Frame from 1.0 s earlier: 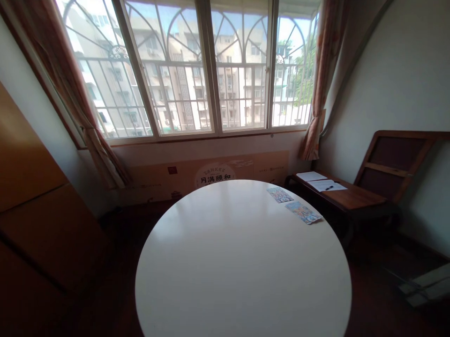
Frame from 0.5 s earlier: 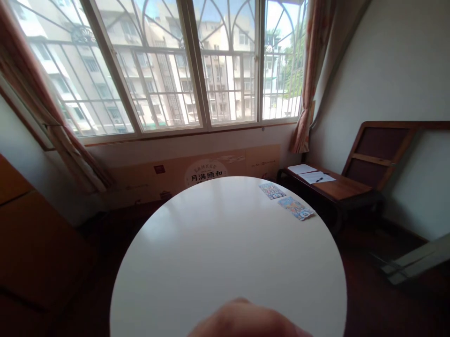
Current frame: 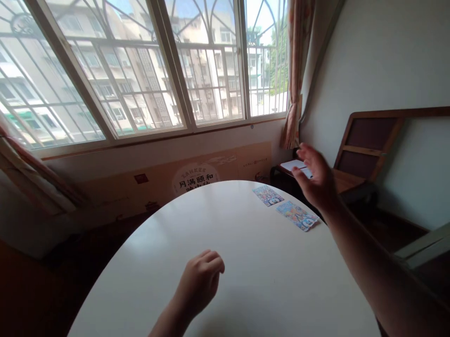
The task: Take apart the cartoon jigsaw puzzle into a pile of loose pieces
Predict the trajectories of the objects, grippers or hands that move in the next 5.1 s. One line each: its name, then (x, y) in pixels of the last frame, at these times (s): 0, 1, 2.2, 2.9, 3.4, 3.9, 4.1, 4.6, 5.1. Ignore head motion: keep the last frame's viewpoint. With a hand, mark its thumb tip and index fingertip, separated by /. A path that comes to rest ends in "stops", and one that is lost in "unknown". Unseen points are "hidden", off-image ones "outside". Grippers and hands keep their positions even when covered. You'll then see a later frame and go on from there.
light blue Bluey puzzle box: (298, 215) (290, 229) (240, 312) (245, 325) outside outside stops
cartoon jigsaw puzzle: (269, 196) (269, 196) (268, 195) (267, 195) (248, 215) (228, 257) (227, 260) (226, 269) (229, 283)
left hand: (213, 268)/(222, 279) (208, 265)/(216, 270) (220, 298)/(232, 287) (229, 308)/(239, 304) (233, 325)/(246, 315) outside/(248, 321) outside/(250, 325) (214, 270)/(217, 272) (212, 264)/(212, 256)
right hand: (288, 174)/(289, 158) (281, 221)/(281, 214) (273, 201)/(274, 195) (266, 201)/(270, 195) (248, 223)/(250, 214) (232, 271)/(228, 252) (233, 274)/(227, 257) (235, 286)/(224, 258) (240, 301)/(223, 271)

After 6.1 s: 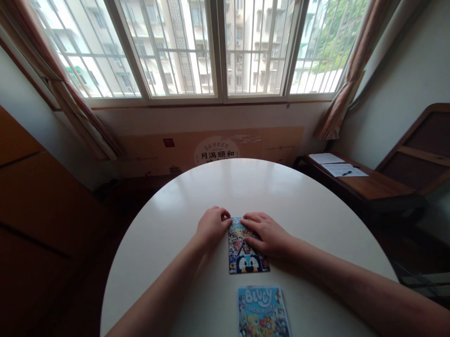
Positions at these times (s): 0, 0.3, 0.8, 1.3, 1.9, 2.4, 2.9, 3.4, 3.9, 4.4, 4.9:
small blue jigsaw piece: hidden hidden hidden hidden hidden hidden (231, 217) (230, 218) (221, 214) stops
left hand: (230, 220)/(229, 219) (229, 221)/(229, 219) (228, 221)/(230, 220) (229, 219)/(233, 217) (229, 219)/(233, 217) (228, 219)/(234, 218) (228, 219)/(234, 217) (226, 219)/(235, 218) (218, 214)/(224, 212) (218, 215)/(222, 216) (225, 212)/(227, 213)
right hand: (245, 240)/(238, 222) (242, 230)/(237, 222) (242, 230)/(236, 222) (243, 231)/(237, 221) stops

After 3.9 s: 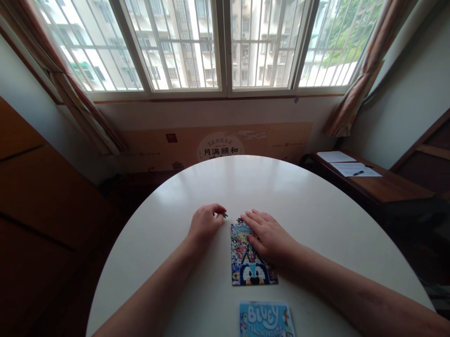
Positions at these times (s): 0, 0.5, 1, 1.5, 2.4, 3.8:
small blue jigsaw piece: hidden hidden hidden (238, 221) (232, 212) hidden
left hand: (220, 216)/(227, 213) (220, 217)/(225, 217) (228, 214)/(230, 214) (235, 222)/(237, 220) (227, 212)/(228, 210) (239, 226)/(240, 222)
right hand: (248, 236)/(241, 217) (251, 232)/(245, 221) (250, 235)/(244, 224) (249, 237)/(243, 226) (250, 237)/(244, 226) (251, 240)/(246, 229)

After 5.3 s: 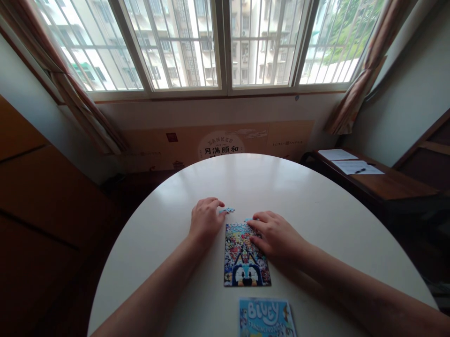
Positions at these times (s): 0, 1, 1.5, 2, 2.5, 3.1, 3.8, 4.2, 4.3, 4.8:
left hand: (223, 211)/(224, 207) (240, 225)/(241, 222) (238, 223)/(239, 219) (237, 219)/(240, 219) (237, 218)/(241, 218) (237, 217)/(241, 217) (220, 208)/(222, 207) (224, 210)/(227, 207) (231, 213)/(235, 210) (242, 221)/(244, 214)
right hand: (251, 237)/(247, 227) (251, 234)/(248, 226) (249, 234)/(247, 225) (250, 235)/(247, 224) (250, 234)/(247, 225) (251, 234)/(244, 228) (254, 236)/(246, 230) (261, 231)/(256, 227) (260, 234)/(257, 232) (253, 241)/(254, 237)

